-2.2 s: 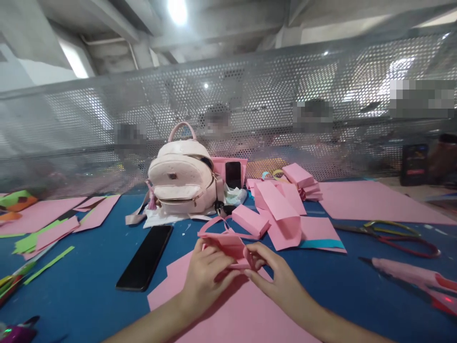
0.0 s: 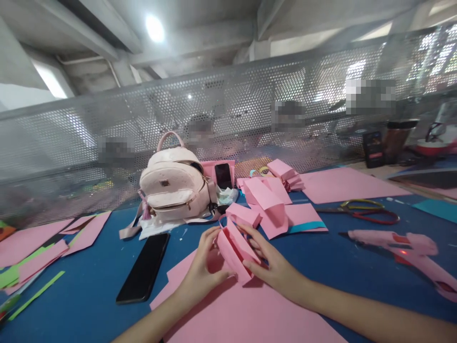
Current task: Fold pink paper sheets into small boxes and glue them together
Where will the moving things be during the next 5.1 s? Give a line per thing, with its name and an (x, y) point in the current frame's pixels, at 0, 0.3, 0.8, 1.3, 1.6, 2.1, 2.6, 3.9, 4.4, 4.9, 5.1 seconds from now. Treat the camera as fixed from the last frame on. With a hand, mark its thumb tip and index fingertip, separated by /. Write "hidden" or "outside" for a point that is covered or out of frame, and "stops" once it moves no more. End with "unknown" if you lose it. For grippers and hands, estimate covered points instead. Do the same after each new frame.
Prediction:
pink paper box with handle and flaps: (238, 252) (240, 258) (238, 261) (236, 262) (233, 260) (234, 261) (234, 262) (236, 265) (236, 267) (237, 266) (232, 261)
left hand: (236, 270)/(225, 230) (245, 288)/(219, 228) (247, 291)/(213, 231) (237, 294)/(213, 232) (244, 289)/(218, 243) (245, 289)/(223, 248) (244, 291)/(229, 249) (245, 291)/(227, 241) (239, 293)/(234, 251) (238, 293)/(237, 255) (236, 285)/(228, 250)
right hand: (243, 260)/(238, 226) (245, 255)/(238, 220) (248, 260)/(234, 230) (244, 270)/(231, 245) (246, 264)/(233, 244) (248, 260)/(234, 239) (248, 264)/(236, 239) (243, 281)/(237, 235) (246, 267)/(237, 234) (248, 263)/(238, 233) (248, 261)/(239, 233)

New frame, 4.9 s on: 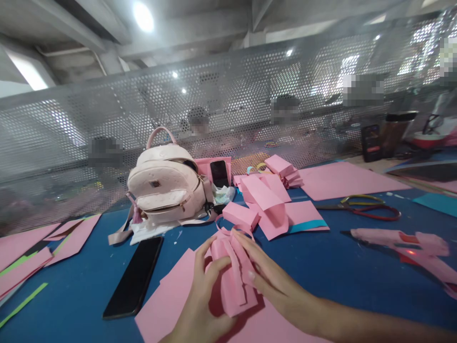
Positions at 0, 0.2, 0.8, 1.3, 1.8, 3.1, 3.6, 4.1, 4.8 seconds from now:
pink paper box with handle and flaps: (236, 273) (230, 268) (228, 266) (228, 264) (227, 264) (239, 278) (240, 281) (239, 278) (240, 284)
left hand: (237, 303)/(235, 262) (234, 295)/(225, 257) (232, 293)/(214, 250) (229, 287)/(214, 248) (231, 287)/(214, 246) (248, 315)/(229, 253) (243, 316)/(240, 268) (240, 311)/(236, 269) (253, 333)/(243, 285)
right hand: (247, 270)/(236, 236) (247, 268)/(237, 236) (247, 282)/(238, 249) (252, 278)/(249, 276) (253, 284)/(249, 279) (248, 271)/(238, 237) (245, 268)/(236, 239) (251, 259)/(243, 241) (246, 256)/(249, 260)

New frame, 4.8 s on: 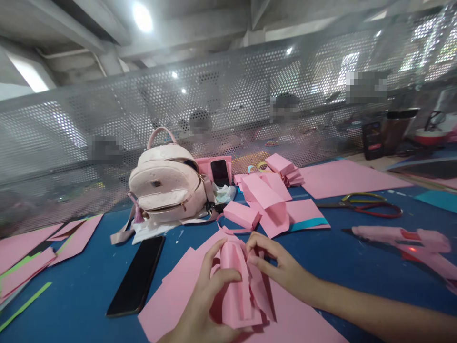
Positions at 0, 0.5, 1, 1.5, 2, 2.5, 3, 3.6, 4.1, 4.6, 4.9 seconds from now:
pink paper box with handle and flaps: (241, 282) (244, 282) (246, 282) (244, 280) (231, 259) (235, 263) (238, 267) (241, 270) (242, 281) (241, 286) (243, 288)
left hand: (255, 330)/(245, 283) (247, 321)/(251, 298) (249, 325)/(251, 295) (251, 323)/(242, 267) (228, 270)/(221, 243) (231, 270)/(227, 245) (235, 271)/(234, 250) (231, 261)/(234, 262) (231, 262)/(229, 272) (228, 259)/(225, 275) (229, 262)/(233, 271)
right hand: (247, 254)/(251, 258) (248, 252)/(253, 258) (251, 251)/(254, 257) (249, 248)/(250, 254) (245, 256)/(237, 230) (257, 261)/(246, 260) (254, 280)/(249, 278) (249, 287)/(254, 269) (253, 289)/(260, 282) (254, 289)/(261, 287) (255, 292)/(262, 288)

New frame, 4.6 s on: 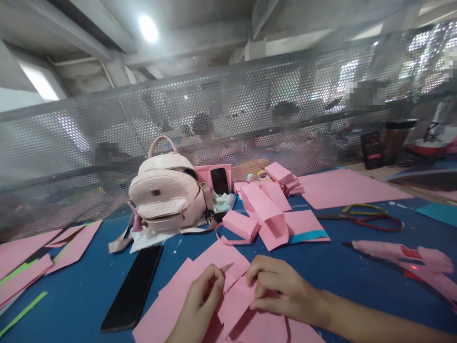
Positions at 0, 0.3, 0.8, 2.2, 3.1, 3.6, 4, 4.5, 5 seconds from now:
left hand: (225, 274)/(222, 290) (226, 276)/(230, 286) (224, 276)/(231, 286) (227, 279)/(233, 288) (225, 275)/(224, 291) (224, 277)/(224, 293) (230, 286)/(232, 296) (243, 336)/(231, 265) (229, 299)/(232, 267)
right hand: (251, 307)/(258, 305) (251, 310)/(259, 306) (249, 311)/(251, 304) (249, 306)/(255, 306) (250, 299)/(256, 299) (251, 297)/(258, 298) (248, 295)/(254, 290) (250, 294)/(248, 285) (249, 285)/(248, 285)

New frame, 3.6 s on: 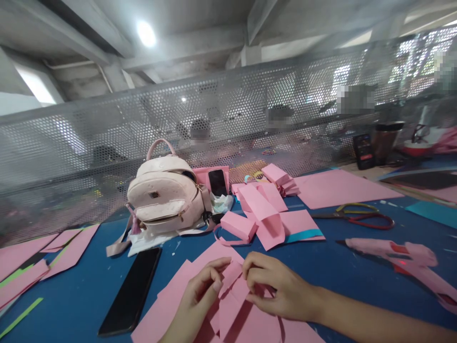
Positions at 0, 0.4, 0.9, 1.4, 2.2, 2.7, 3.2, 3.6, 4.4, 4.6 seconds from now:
pink paper box with handle and flaps: (232, 299) (233, 301) (235, 302) (236, 301) (237, 311) (243, 315) (219, 252) (223, 264) (201, 241) (203, 241)
left hand: (222, 277)/(222, 293) (228, 285)/(230, 295) (241, 334)/(229, 265) (227, 298)/(230, 267) (230, 292)/(241, 275) (214, 280)/(232, 274) (221, 291)/(222, 262) (214, 280)/(214, 264) (198, 257)/(194, 250) (200, 257)/(194, 249)
right hand: (248, 295)/(255, 296) (246, 294)/(251, 288) (247, 293)/(246, 284) (247, 284)/(246, 284) outside (247, 269)/(228, 271) (220, 217)/(207, 220) (213, 247)/(201, 243) (229, 241)/(220, 211) (237, 237)/(225, 213)

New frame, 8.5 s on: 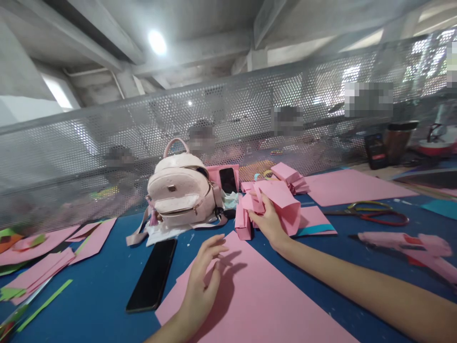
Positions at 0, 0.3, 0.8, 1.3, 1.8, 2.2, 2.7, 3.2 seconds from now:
pink paper box with handle and flaps: (254, 202) (255, 202) (249, 209) (244, 209) (249, 206) (250, 206) (246, 210) (246, 210)
closed pink paper box with handle: (243, 222) (243, 222) (239, 220) (236, 214) (241, 214) (241, 213) (237, 221) (237, 221)
left hand: (217, 260)/(228, 251) (217, 260)/(229, 252) (222, 260)/(232, 252) (223, 259)/(233, 254) (224, 259)/(234, 255) (215, 255)/(225, 249) (208, 262)/(216, 268) (212, 264)/(216, 272)
right hand: (250, 209)/(252, 192) (251, 208)/(253, 192) (253, 206)/(249, 197) (235, 227)/(243, 197) (240, 222)/(247, 195) (241, 219)/(250, 193) (244, 216)/(235, 214) (250, 246)/(244, 238)

